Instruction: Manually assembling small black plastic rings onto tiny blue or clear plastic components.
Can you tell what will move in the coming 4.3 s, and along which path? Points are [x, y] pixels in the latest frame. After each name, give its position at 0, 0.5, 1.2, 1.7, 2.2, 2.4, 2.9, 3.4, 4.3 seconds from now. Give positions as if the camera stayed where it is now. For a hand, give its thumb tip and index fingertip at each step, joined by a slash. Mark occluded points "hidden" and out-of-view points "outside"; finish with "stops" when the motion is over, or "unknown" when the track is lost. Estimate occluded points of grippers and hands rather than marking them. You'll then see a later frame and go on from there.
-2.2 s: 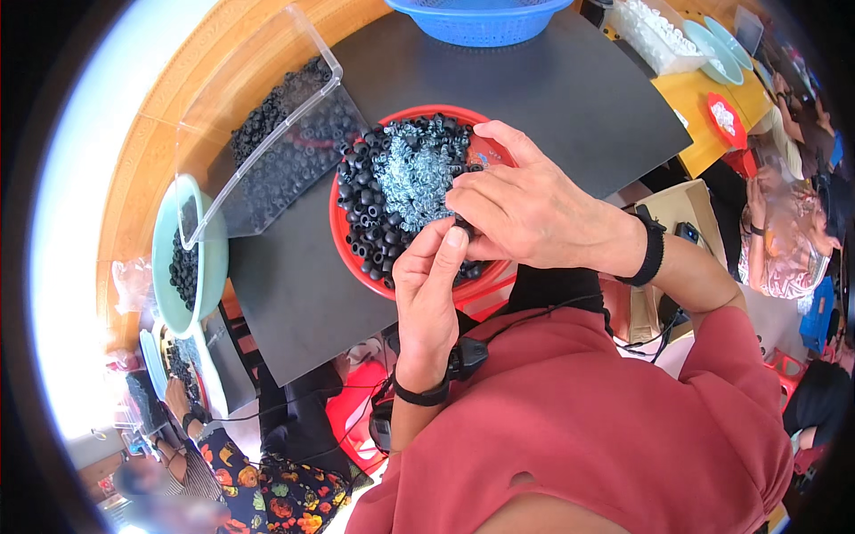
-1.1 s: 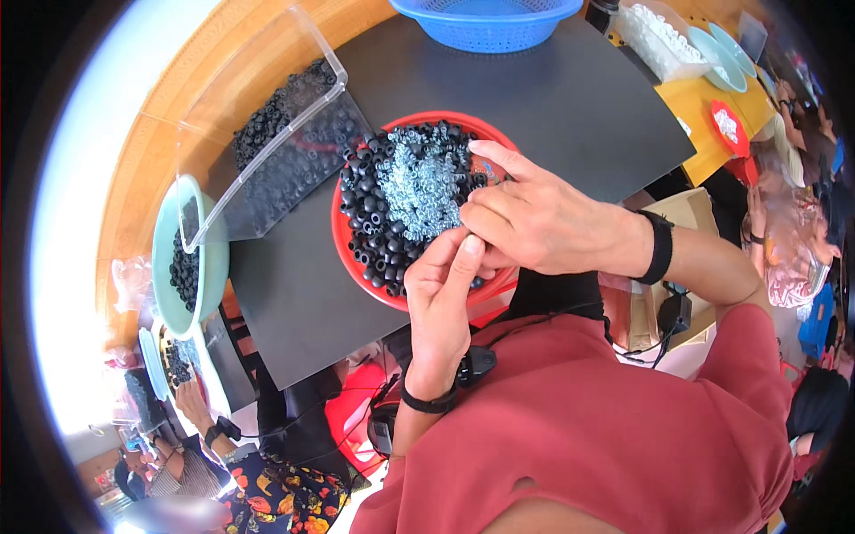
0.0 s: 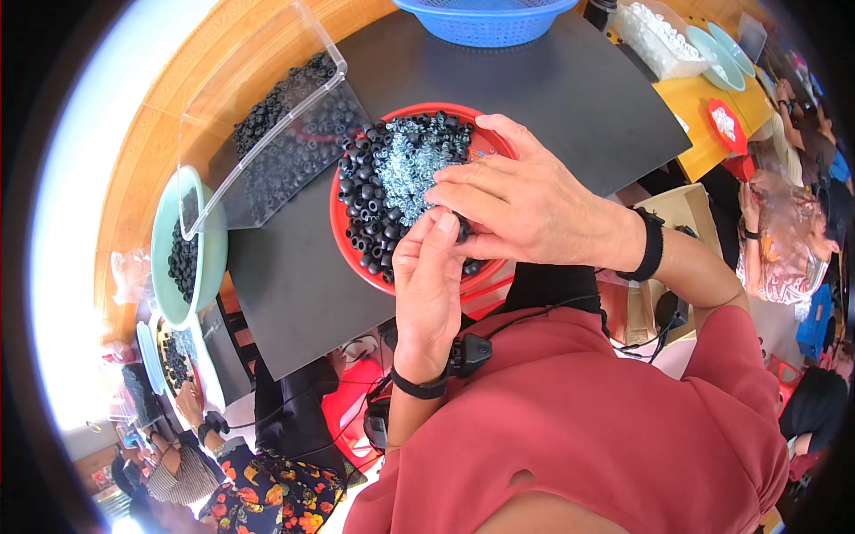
small black plastic cap piece: [461, 228] [466, 220] [475, 225] [479, 222] [471, 217] [468, 216] hidden hidden hidden
left hand: [444, 219]/[464, 197] [447, 225]/[461, 203] [451, 211]/[482, 202] [461, 217]/[477, 192] [462, 218]/[464, 199] [467, 221]/[474, 201] [458, 225]/[459, 206] [460, 225]/[465, 205] [473, 223]/[464, 217]
right hand: [462, 243]/[442, 199] [469, 232]/[454, 192] [473, 240]/[451, 201] [476, 241]/[445, 204] [466, 225]/[452, 195] [470, 235]/[447, 200] [468, 242]/[443, 205] [469, 239]/[442, 201] [472, 204]/[483, 193]

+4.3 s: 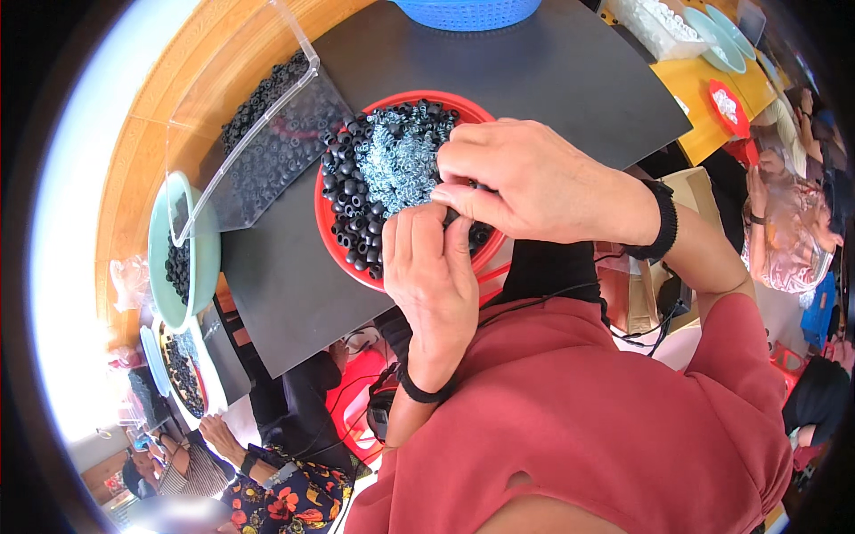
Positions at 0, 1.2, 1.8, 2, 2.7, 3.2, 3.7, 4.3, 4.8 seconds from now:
small black plastic cap piece: hidden [439, 201] [287, 47] [288, 35] [273, 53] [291, 46] [286, 47] [304, 42] [306, 38]
left hand: [456, 216]/[446, 211] [426, 210]/[446, 187] [266, 67]/[289, 36] [273, 51]/[296, 28] [256, 54]/[292, 29] [274, 48]/[312, 26] [265, 54]/[301, 29] [296, 49]/[320, 32] [297, 45]/[325, 31]
right hand: [452, 197]/[463, 184] [460, 199]/[443, 186] [308, 33]/[293, 25] [305, 22]/[289, 11] [293, 70]/[259, 34] [313, 33]/[283, 28] [295, 75]/[276, 23] [313, 60]/[293, 16] [318, 63]/[294, 19]

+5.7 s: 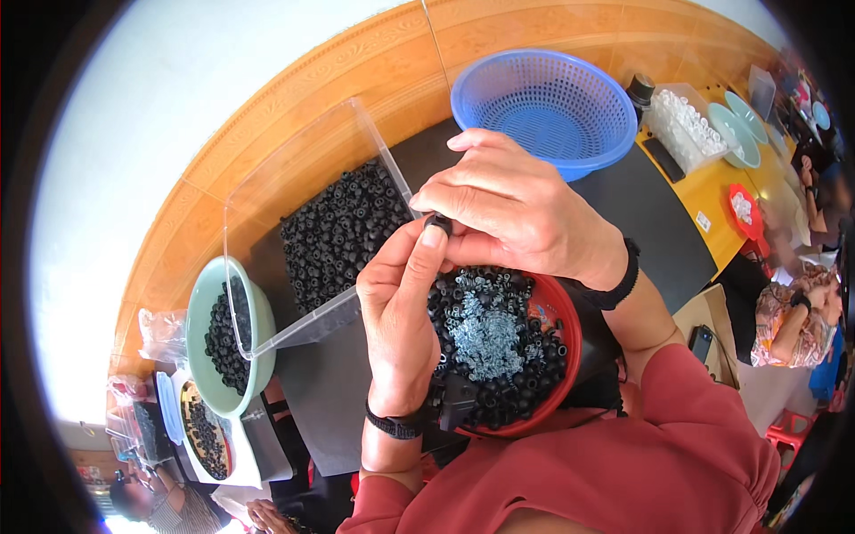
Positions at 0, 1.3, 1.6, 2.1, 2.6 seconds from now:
small black plastic cap piece: [438, 224] [451, 238] [444, 235] [510, 216] [612, 192]
left hand: [426, 234]/[448, 218] [424, 233]/[457, 207] [426, 234]/[448, 215] [446, 232]/[465, 216] [435, 272]/[443, 248]
right hand: [444, 253]/[434, 211] [452, 259]/[428, 218] [442, 261]/[420, 219] [453, 253]/[430, 216] [551, 220]/[566, 133]

